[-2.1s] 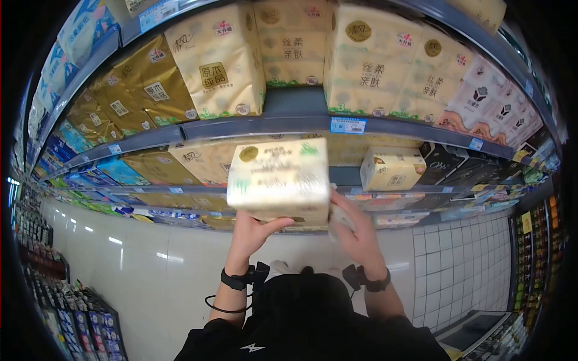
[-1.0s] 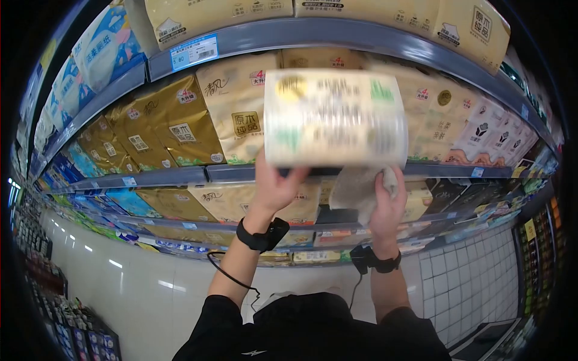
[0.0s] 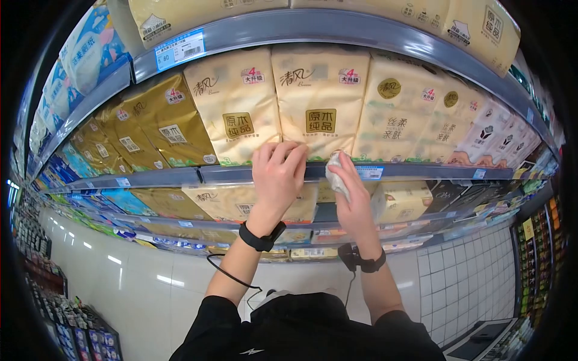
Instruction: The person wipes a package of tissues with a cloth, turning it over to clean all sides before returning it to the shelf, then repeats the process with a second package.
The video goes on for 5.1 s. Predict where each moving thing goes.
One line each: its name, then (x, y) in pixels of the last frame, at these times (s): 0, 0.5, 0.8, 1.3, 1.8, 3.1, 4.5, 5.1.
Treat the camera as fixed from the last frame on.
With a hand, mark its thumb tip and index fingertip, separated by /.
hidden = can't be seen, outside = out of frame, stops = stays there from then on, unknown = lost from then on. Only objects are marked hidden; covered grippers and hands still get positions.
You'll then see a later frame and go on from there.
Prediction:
cream tissue package: (235, 108) (235, 108) (239, 109) (240, 113) (259, 193) (217, 236) (264, 259) (259, 251)
white cleaning cloth: (337, 176) (290, 188) (261, 181) (254, 191) hidden (246, 268) (290, 262) (253, 284)
left hand: (301, 155)/(304, 147) (236, 149)/(206, 130) (232, 155)/(203, 136) (227, 167)/(205, 144) (221, 200)/(212, 173) (188, 252)/(216, 230) (244, 273)/(260, 258) (237, 271)/(252, 259)
right hand: (343, 191)/(333, 167) (306, 194)/(291, 166) (269, 179)/(261, 153) (266, 185)/(258, 161) (267, 223)/(278, 195) (254, 272)/(241, 256) (291, 285)/(270, 268) (257, 297)/(235, 283)

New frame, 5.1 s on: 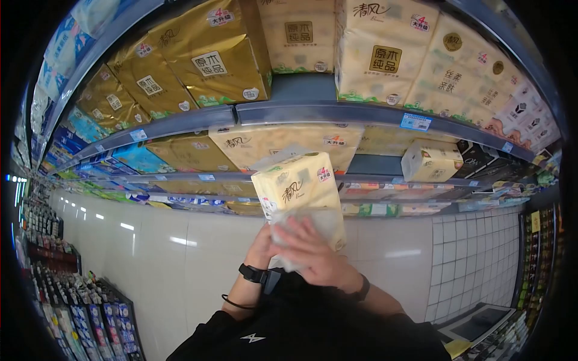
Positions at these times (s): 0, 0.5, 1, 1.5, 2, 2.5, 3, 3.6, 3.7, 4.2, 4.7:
cream tissue package: (300, 200) (291, 206) (280, 203) (262, 218) (261, 204) (261, 206) (270, 208) (269, 218) (272, 223) (260, 207) (269, 210)
white cleaning cloth: (303, 236) (271, 225) (256, 222) (285, 216) (290, 227) (286, 228) (282, 238) (276, 229) (297, 204) (287, 228) (309, 215)
left hand: (274, 224)/(288, 210) (267, 224)/(279, 212) (256, 214)/(273, 207) (261, 214)/(275, 208) (240, 214)/(265, 202) (244, 223)/(264, 205) (262, 232)/(272, 208) (259, 237)/(271, 210) (258, 240)/(272, 212) (245, 210)/(263, 199) (242, 209)/(269, 203)
right hand: (305, 252)/(282, 235) (271, 248)/(248, 228) (263, 244)/(233, 227) (294, 238)/(271, 214) (297, 256)/(274, 230) (289, 253)/(268, 225) (285, 258)/(262, 230) (288, 255)/(258, 230) (298, 239)/(280, 206) (293, 250)/(269, 224) (306, 232)/(302, 205)

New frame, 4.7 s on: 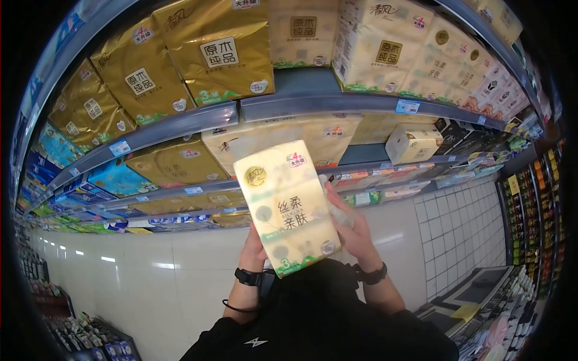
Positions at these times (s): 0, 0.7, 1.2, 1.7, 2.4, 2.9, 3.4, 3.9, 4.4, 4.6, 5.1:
cream tissue package: (287, 208) (275, 195) (286, 201) (294, 209) (278, 199) (280, 223) (274, 198) (283, 206) (286, 205) (280, 202) (313, 207)
white cleaning cloth: (334, 203) (320, 202) (318, 207) (314, 207) (310, 224) (323, 214) (313, 224) (331, 210) (341, 207) (336, 214) (325, 223)
left hand: (255, 212)/(280, 202) (255, 213)/(274, 199) (274, 220)/(279, 201) (284, 230)/(286, 209) (254, 211)/(272, 199) (266, 227)/(274, 209) (259, 222)/(273, 203) (286, 240)/(275, 209) (287, 241)/(276, 209) (285, 239)/(272, 206) (300, 234)/(270, 196)
right hand: (334, 221)/(325, 195) (324, 232)/(305, 205) (317, 233)/(299, 207) (310, 227)/(295, 203) (310, 249)/(287, 233) (324, 230)/(311, 209) (312, 246)/(292, 219) (327, 222)/(322, 194) (336, 211)/(332, 183) (333, 216)/(328, 193) (319, 243)/(300, 216)

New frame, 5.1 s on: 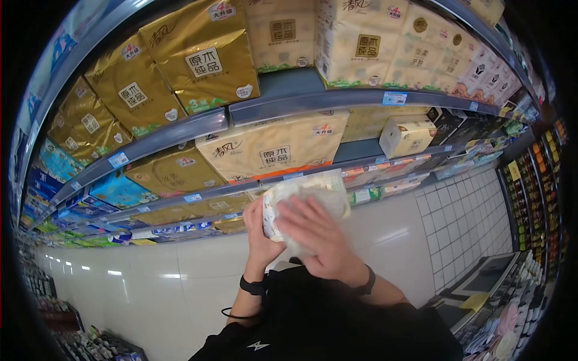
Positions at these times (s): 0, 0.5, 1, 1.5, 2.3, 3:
cream tissue package: (305, 204) (298, 208) (287, 222) (289, 211) (291, 196) (315, 157)
white cleaning cloth: (314, 217) (302, 224) (341, 179) (306, 222) (339, 184) hidden
left hand: (295, 232)/(263, 196) (283, 231)/(260, 201) (281, 237)/(290, 215) (280, 233)/(255, 204) (282, 223)/(249, 188) (228, 119)/(247, 102)
right hand: (311, 238)/(288, 211) (311, 244)/(284, 225) (345, 177)/(336, 159) (310, 244)/(292, 227) (337, 196)/(329, 183) (351, 182)/(341, 153)

